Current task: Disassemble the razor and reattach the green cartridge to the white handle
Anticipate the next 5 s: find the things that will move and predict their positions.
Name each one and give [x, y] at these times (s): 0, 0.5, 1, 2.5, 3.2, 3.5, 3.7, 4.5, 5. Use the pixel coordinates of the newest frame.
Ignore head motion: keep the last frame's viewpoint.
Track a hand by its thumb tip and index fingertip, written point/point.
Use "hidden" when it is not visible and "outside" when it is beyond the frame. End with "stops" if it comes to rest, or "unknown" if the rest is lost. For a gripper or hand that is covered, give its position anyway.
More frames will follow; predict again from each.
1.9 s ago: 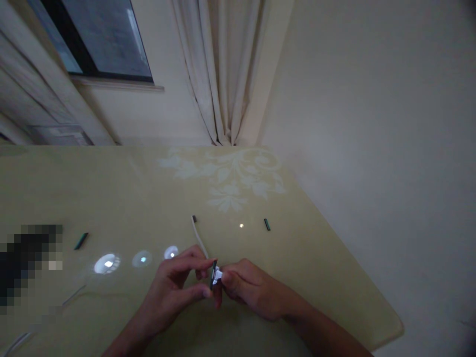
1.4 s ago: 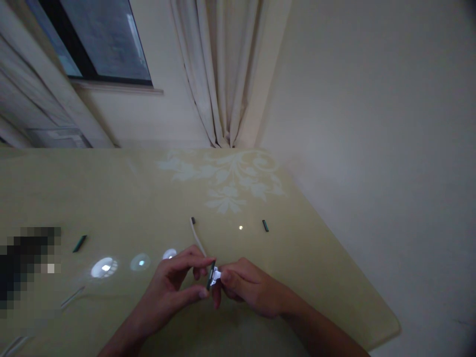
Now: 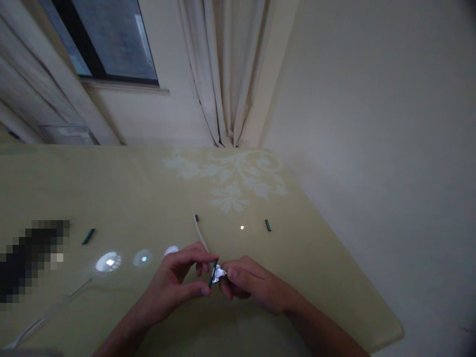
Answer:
left hand: [210, 290]/[217, 260] [212, 290]/[217, 259] [214, 288]/[218, 260] [217, 282]/[222, 258] [216, 285]/[220, 260] [218, 287]/[220, 261] [218, 289]/[221, 261] [217, 291]/[219, 262] [215, 297]/[216, 267]
right hand: [229, 269]/[231, 301] [230, 269]/[233, 294] [230, 268]/[240, 291] [230, 269]/[240, 290] [230, 269]/[239, 291] [230, 270]/[239, 292] stops

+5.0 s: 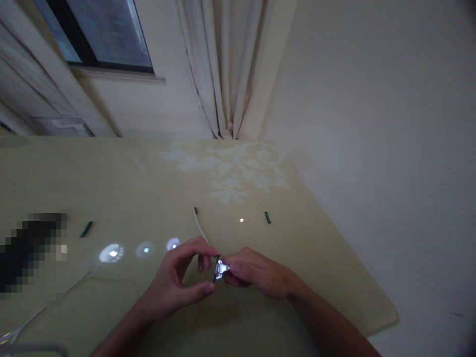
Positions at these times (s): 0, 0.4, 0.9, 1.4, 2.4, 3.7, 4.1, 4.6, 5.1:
right hand: [229, 266]/[241, 285] [230, 265]/[241, 284] [231, 269]/[241, 286] [231, 269]/[240, 288] [228, 268]/[235, 287] [227, 265]/[235, 283] [226, 265]/[230, 284] [226, 272]/[240, 287] [226, 271]/[238, 288]

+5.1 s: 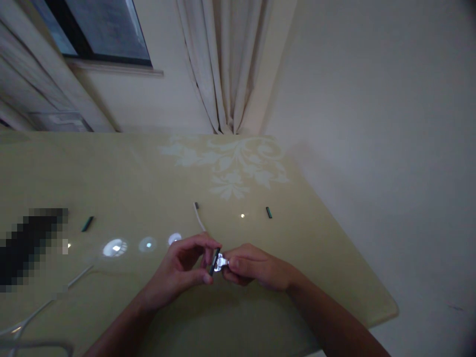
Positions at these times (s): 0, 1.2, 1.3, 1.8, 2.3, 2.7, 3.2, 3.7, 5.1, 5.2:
left hand: [214, 282]/[218, 248] [219, 290]/[220, 254] [218, 289]/[220, 253] [218, 289]/[219, 252] [216, 287]/[219, 251] [211, 269]/[217, 246] [209, 269]/[217, 246] [211, 269]/[218, 246] [214, 280]/[219, 248] [214, 280]/[219, 247]
right hand: [228, 265]/[240, 281] [231, 268]/[241, 282] [231, 267]/[241, 282] [229, 264]/[240, 282] [229, 265]/[241, 283] [227, 253]/[234, 277] [226, 256]/[231, 280] [224, 258]/[231, 283] [227, 261]/[239, 280] [226, 262]/[239, 279]

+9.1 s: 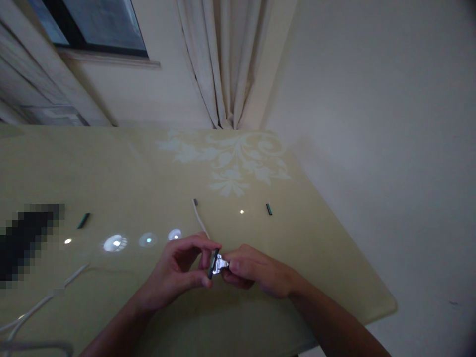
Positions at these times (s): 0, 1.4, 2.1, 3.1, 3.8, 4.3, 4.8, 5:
green razor cartridge: [213, 264] [215, 267] [216, 265] [219, 248] [217, 266] [216, 263] [211, 264] [210, 265]
razor handle with silver-white head: [222, 264] [223, 264] [225, 263] [231, 255] [227, 272] [226, 271] [220, 268] [219, 267]
left hand: [214, 284]/[219, 248] [215, 288]/[218, 250] [217, 286]/[219, 250] [217, 260]/[221, 240] [219, 272]/[223, 263] [217, 269]/[221, 263] [213, 294]/[222, 251] [213, 296]/[221, 253]
right hand: [227, 266]/[242, 282] [228, 264]/[244, 281] [228, 262]/[244, 278] [229, 263]/[232, 264] [225, 276]/[233, 273] [223, 278]/[232, 274] [224, 275]/[234, 289] [224, 271]/[228, 296]

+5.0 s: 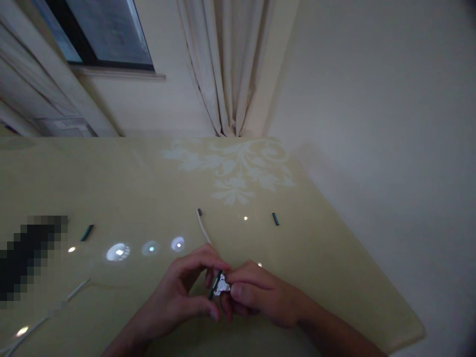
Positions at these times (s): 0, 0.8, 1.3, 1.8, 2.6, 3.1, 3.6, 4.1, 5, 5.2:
left hand: [219, 321]/[227, 270] [212, 315]/[225, 266] [211, 312]/[222, 267] [213, 317]/[224, 267] [215, 317]/[224, 264] [218, 313]/[226, 262] [219, 317]/[225, 264] stops
right hand: [231, 293]/[235, 320] [230, 285]/[239, 310] [228, 282]/[240, 309] [230, 284]/[240, 311] [233, 285]/[246, 312] [235, 288]/[244, 314] [230, 288]/[239, 314] [229, 288]/[240, 311] stops

